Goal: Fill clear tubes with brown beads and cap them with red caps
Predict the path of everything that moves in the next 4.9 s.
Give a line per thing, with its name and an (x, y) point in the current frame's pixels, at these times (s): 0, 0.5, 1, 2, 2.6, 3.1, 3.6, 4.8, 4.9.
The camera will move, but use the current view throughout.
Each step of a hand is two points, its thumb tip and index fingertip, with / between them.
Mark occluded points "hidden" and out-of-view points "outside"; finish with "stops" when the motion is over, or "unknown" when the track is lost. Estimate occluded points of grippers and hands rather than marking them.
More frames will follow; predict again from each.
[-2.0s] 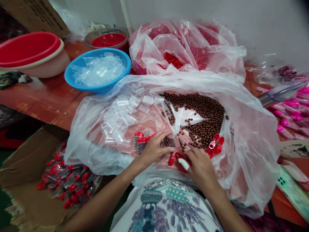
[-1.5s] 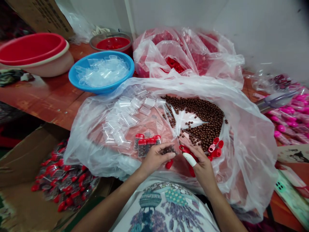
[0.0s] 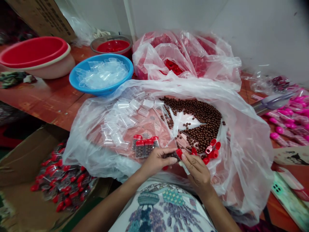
clear tube of brown beads: (171, 155) (174, 153) (173, 152) (174, 158) (177, 162) (163, 158) (162, 150) stops
red cap: (179, 153) (182, 152) (182, 151) (177, 150) (180, 153) (166, 149) (162, 141) stops
clear tube of brown beads: hidden hidden hidden hidden hidden hidden (147, 105) (180, 132) (182, 130)
left hand: (178, 161)/(180, 150) (180, 159)/(183, 148) (180, 158)/(182, 147) (175, 144)/(180, 137) (177, 145)/(181, 140) (159, 134)/(163, 131) (147, 115)/(148, 114) (184, 134)/(184, 131) (184, 134)/(185, 129)
right hand: (190, 167)/(183, 158) (188, 163)/(185, 153) (190, 162)/(185, 153) (186, 160)/(185, 154) (175, 166)/(180, 147) (164, 164)/(166, 145) (173, 163)/(171, 159) (211, 161)/(207, 149) (212, 162)/(208, 150)

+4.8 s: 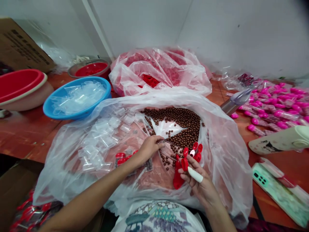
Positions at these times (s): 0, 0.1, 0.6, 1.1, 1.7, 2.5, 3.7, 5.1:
clear tube of brown beads: (161, 142) (162, 141) (169, 146) (183, 154) (179, 155) (161, 159) (153, 171) hidden
red cap: (185, 165) (186, 165) (188, 166) (201, 165) (196, 162) (171, 157) (156, 162) hidden
bunch of red-capped bead tubes: (125, 160) (125, 160) (125, 160) (125, 160) (125, 160) (125, 160) (125, 160) (125, 168)
left hand: (164, 145)/(166, 141) (164, 145)/(166, 139) (168, 145)/(170, 143) (181, 152)/(182, 150) (177, 154)/(176, 150) (158, 160)/(157, 156) (152, 152)/(164, 157) (123, 177)/(117, 154)
right hand: (189, 169)/(187, 156) (191, 170)/(188, 157) (193, 170)/(190, 158) (206, 170)/(204, 157) (200, 168)/(202, 154) (172, 164)/(174, 150) (155, 177)/(154, 160) (134, 180)/(136, 155)

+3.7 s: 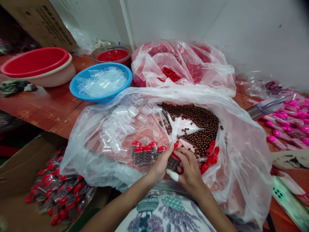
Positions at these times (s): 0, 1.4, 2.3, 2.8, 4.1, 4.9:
bunch of red-capped bead tubes: (144, 153) (143, 155) (106, 165) hidden hidden hidden
clear tube of brown beads: hidden hidden hidden hidden (184, 147) (193, 149)
left hand: (174, 145)/(184, 152) (142, 163)/(135, 141) (97, 171)/(96, 154) unknown
right hand: (172, 169)/(175, 153) (151, 168)/(153, 145) (105, 178)/(116, 142) (34, 213)/(28, 179) (188, 180)/(180, 171) (197, 186)/(183, 173)

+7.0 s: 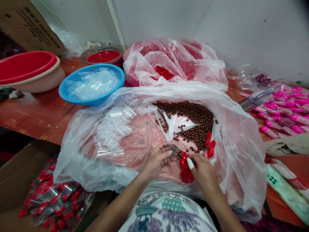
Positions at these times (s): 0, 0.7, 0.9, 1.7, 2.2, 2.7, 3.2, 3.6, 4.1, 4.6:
clear tube of brown beads: (171, 151) (169, 155) (170, 156) (172, 160) (172, 166) (168, 169) (163, 170) (160, 165) stops
red cap: (185, 158) (187, 158) (186, 160) (180, 157) (174, 156) (169, 159) (163, 159) (159, 157) stops
clear tube of brown beads: hidden hidden hidden hidden hidden hidden hidden hidden (150, 115) (178, 140)
left hand: (172, 152)/(171, 145) (170, 156)/(170, 149) (170, 157)/(170, 149) (176, 164)/(176, 155) (166, 151)/(175, 155) (167, 155)/(176, 164) (156, 149)/(159, 144) (132, 120)/(136, 120) (151, 117)/(153, 115) (180, 143)/(182, 137)
right hand: (192, 160)/(188, 157) (189, 166)/(187, 162) (188, 167)/(188, 163) (184, 164)/(179, 153) (171, 171)/(173, 153) (173, 173)/(172, 154) (167, 172)/(165, 155) (181, 165)/(176, 154) (198, 166)/(192, 156) (188, 162)/(184, 153)

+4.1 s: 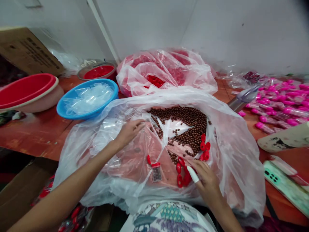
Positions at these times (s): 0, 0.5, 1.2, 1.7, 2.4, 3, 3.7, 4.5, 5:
clear tube of brown beads: (143, 124) (171, 146) (182, 136) (191, 140) (188, 144) (165, 168) (168, 170) (171, 176) (171, 181)
red cap: hidden hidden hidden hidden (192, 169) (186, 167) (178, 164) (175, 168) (172, 170)
left hand: (144, 126)/(146, 124) (174, 149)/(176, 142) (184, 134)/(185, 134) (193, 137)/(194, 136) (188, 143)/(189, 139) (166, 170)/(168, 161) (172, 176)/(174, 165) (163, 160)/(173, 161) (168, 167)/(174, 162)
right hand: (194, 172)/(187, 161) (184, 168)/(179, 159) (196, 178)/(185, 167) (196, 176)/(185, 167) (196, 175)/(190, 169) (184, 174)/(184, 166) (181, 176)/(176, 163) (170, 186)/(176, 164) (170, 189)/(171, 164)

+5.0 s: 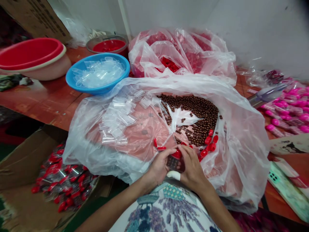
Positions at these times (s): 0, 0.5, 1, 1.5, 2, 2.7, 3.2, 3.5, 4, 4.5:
clear tube of brown beads: (174, 163) (176, 163) (160, 155) (160, 155) (160, 155) (160, 155) (160, 155) (160, 155) hidden hidden
red cap: (176, 154) (176, 153) (162, 146) (162, 146) (162, 146) hidden hidden hidden hidden hidden
clear tube of brown beads: hidden hidden hidden (136, 118) (180, 132) (198, 140) (202, 141) (200, 138) (182, 140) (183, 144)
red cap: hidden hidden hidden hidden hidden hidden hidden hidden (193, 158) (196, 148)
left hand: (175, 150)/(181, 146) (174, 147)/(181, 156) (141, 129)/(144, 121) (142, 118)/(142, 116) (180, 132)/(184, 127) (198, 138)/(201, 138) (202, 140)/(204, 136) (198, 139)/(198, 133) (183, 144)/(181, 134) (184, 148)/(185, 139)
right hand: (174, 169)/(179, 148) (177, 164)/(176, 147) (164, 163)/(167, 145) (200, 161)/(196, 153) (200, 160)/(195, 153) (201, 162)/(195, 154) (201, 162)/(195, 155) (201, 162)/(196, 156) (191, 159)/(191, 155) (198, 151)/(200, 141)

